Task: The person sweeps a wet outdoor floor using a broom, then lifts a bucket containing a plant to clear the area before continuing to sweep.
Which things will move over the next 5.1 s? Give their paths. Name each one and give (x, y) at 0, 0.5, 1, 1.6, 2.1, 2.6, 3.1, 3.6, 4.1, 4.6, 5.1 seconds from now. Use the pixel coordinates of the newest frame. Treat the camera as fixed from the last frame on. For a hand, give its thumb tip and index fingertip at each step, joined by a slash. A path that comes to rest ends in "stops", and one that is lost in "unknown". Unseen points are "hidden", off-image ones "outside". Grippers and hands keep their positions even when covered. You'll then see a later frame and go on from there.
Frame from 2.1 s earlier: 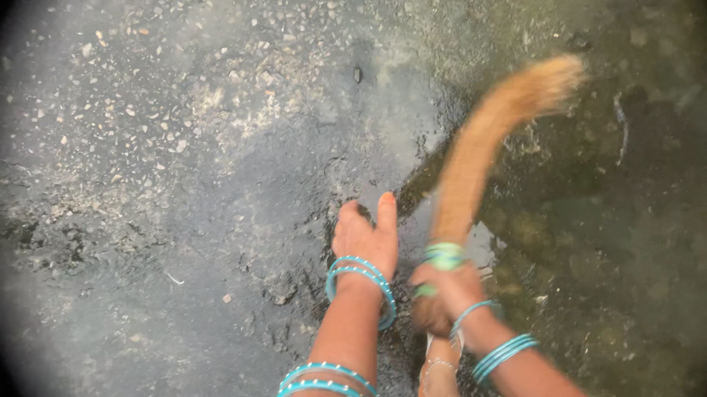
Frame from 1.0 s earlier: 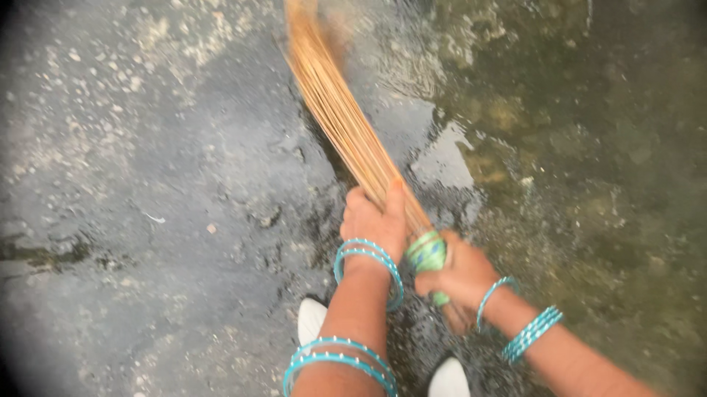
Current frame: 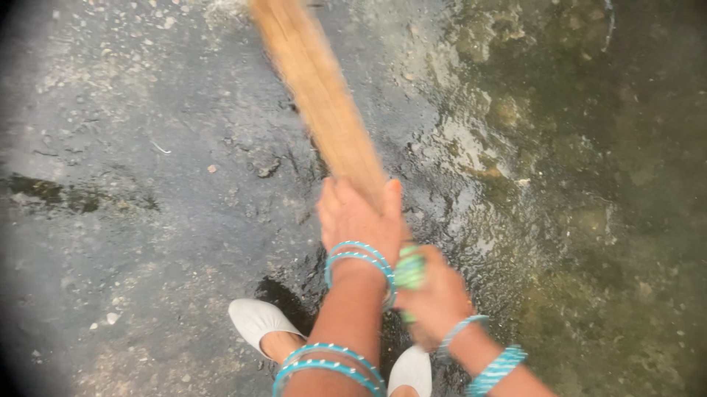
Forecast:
stick broom with green binding: (348, 149) (478, 180) (388, 109) (211, 113) (420, 29) (225, 69) outside (116, 61) outside outside outside
left hand: (395, 185)/(338, 178) (377, 177)/(332, 177) (365, 152)/(314, 150) (274, 142)/(221, 150) (240, 86)/(193, 96) (218, 85)/(178, 102) (208, 10)/(179, 47) (176, 19)/(132, 63) outside outside outside
right hand: (393, 292)/(410, 255) (409, 258)/(419, 256) (415, 247)/(441, 212) (258, 216)/(275, 205) (390, 163)/(417, 157) (266, 161)/(291, 135) (334, 47)/(357, 56) (211, 119)/(223, 96) outside/(369, 2) (190, 36)/(215, 33) outside

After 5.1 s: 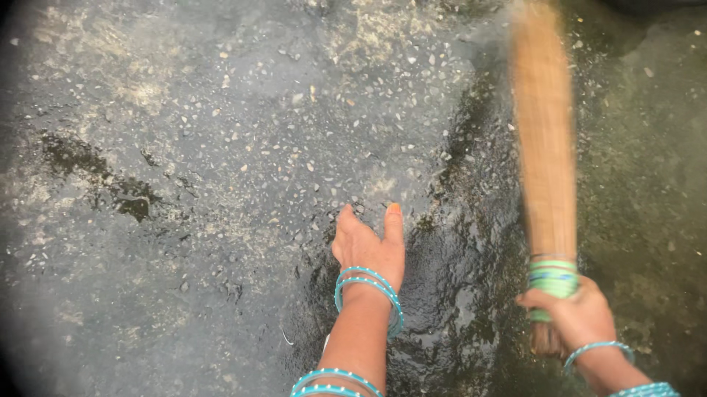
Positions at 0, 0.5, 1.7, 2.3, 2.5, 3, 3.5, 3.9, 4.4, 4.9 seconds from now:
stick broom with green binding: (549, 176) (363, 130) (502, 61) (437, 27) (471, 29) outside outside (370, 10) outside outside
left hand: (397, 211)/(342, 209) (359, 191)/(309, 196) (402, 74)/(358, 103) (410, 53)/(364, 87) (411, 26)/(364, 63) outside/(358, 24) outside/(341, 10) outside/(291, 33) outside/(277, 13) outside/(231, 12)
right hand: (523, 296)/(541, 281) (410, 229)/(423, 199) (542, 173)/(561, 150) (486, 106)/(489, 86) (531, 124)/(542, 97) (480, 43)/(485, 48) (508, 77)/(525, 65) (359, 102)/(377, 105) (408, 76)/(427, 57) (338, 42)/(351, 27)

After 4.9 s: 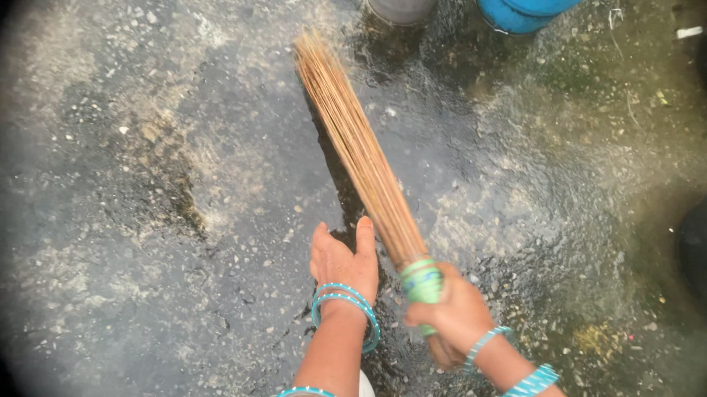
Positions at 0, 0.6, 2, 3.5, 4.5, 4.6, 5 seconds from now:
stick broom with green binding: (378, 193) (360, 194) outside outside outside outside outside
grey bucket with a plant: (400, 9) (400, 9) (400, 9) (425, 21) (444, 46) (450, 48) (449, 37)
left hand: (367, 221)/(317, 228) (381, 195)/(333, 205) outside outside outside outside outside
right hand: (406, 316)/(424, 278) (390, 334)/(406, 289) outside/(400, 9) outside outside outside outside

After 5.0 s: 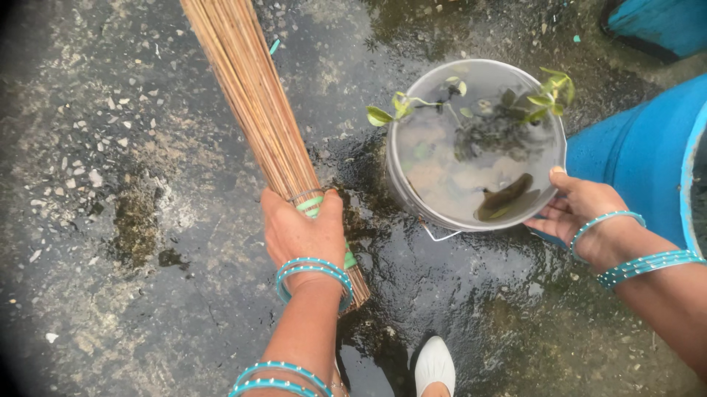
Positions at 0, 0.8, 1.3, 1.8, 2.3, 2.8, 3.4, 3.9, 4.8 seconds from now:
stick broom with green binding: (271, 138) (208, 122) (199, 127) (183, 136) (183, 139) (186, 140) (193, 150) (246, 160) (246, 172)
grey bucket with a plant: (473, 148) (417, 105) (398, 101) (387, 98) (381, 98) (379, 98) (383, 105) (451, 116) (460, 151)
left hand: (331, 194)/(287, 194) (289, 188)/(248, 198) (276, 183)/(237, 192) (260, 187)/(228, 197) (258, 189)/(225, 202) (261, 188)/(228, 201) (271, 201)/(236, 214) (319, 214)/(276, 223) (338, 226)/(295, 241)
right hand: (555, 170)/(538, 181) (482, 65)/(490, 83) (437, 35)/(455, 49) (387, 12)/(411, 23) (368, 13)/(390, 23) (352, 14)/(374, 22) (403, 44)/(421, 60) (532, 108)/(528, 128) (511, 121)/(522, 125)

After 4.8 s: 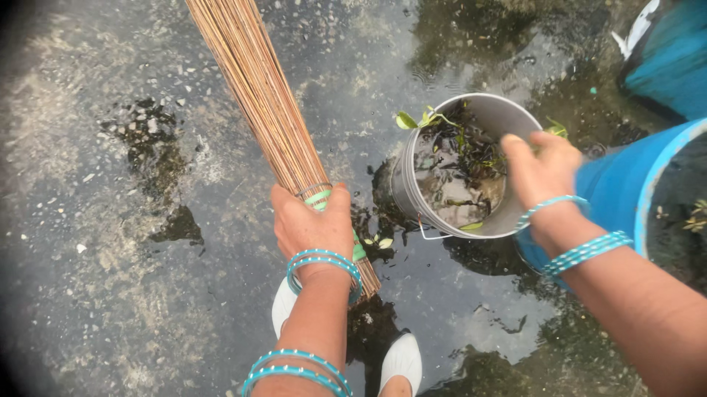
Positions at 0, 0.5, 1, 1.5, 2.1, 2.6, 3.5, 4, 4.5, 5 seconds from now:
stick broom with green binding: (276, 127) (236, 150) (168, 186) (199, 294) outside outside outside outside outside outside
left hand: (339, 188)/(302, 195) (314, 189)/(268, 202) (182, 234)/(215, 245) (210, 331)/(227, 340) outside outside outside outside outside outside
right hand: (509, 139)/(521, 147) (325, 189)/(314, 216) (200, 266)/(248, 295) outside outside outside outside outside outside outside

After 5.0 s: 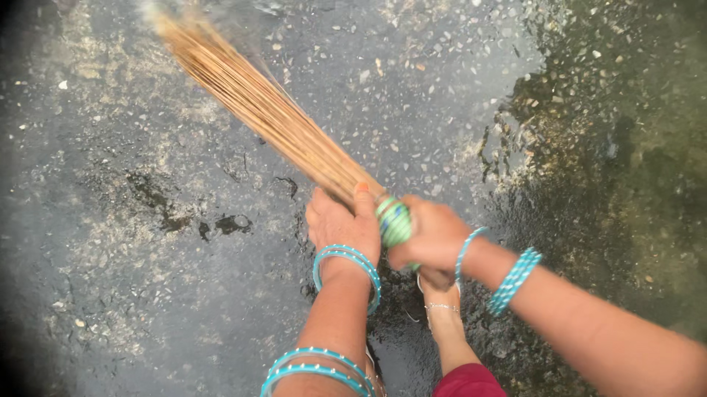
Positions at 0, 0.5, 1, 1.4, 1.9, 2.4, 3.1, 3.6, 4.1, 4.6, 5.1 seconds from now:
stick broom with green binding: (315, 154) (460, 92) (356, 140) (426, 115) (357, 142) (430, 83) (303, 122) (456, 27) (306, 130) (495, 104) (350, 115)
left hand: (364, 187)/(311, 190) (408, 167)/(356, 179) (361, 183)/(372, 205) (408, 147)/(365, 171) (350, 176)/(318, 200) (346, 155)/(322, 183) (329, 148)/(293, 176) (331, 113)/(302, 150) (352, 142)/(314, 179) (371, 163)/(331, 193) (397, 132)/(343, 162)
right hand: (399, 262)/(404, 222) (424, 181)/(449, 173) (355, 217)/(375, 194) (436, 224)/(448, 194) (379, 247)/(394, 231) (437, 191)/(455, 171) (356, 224)/(359, 206) (425, 136)/(441, 119) (389, 231)/(389, 190) (455, 191)/(465, 184) (419, 229)/(429, 184)

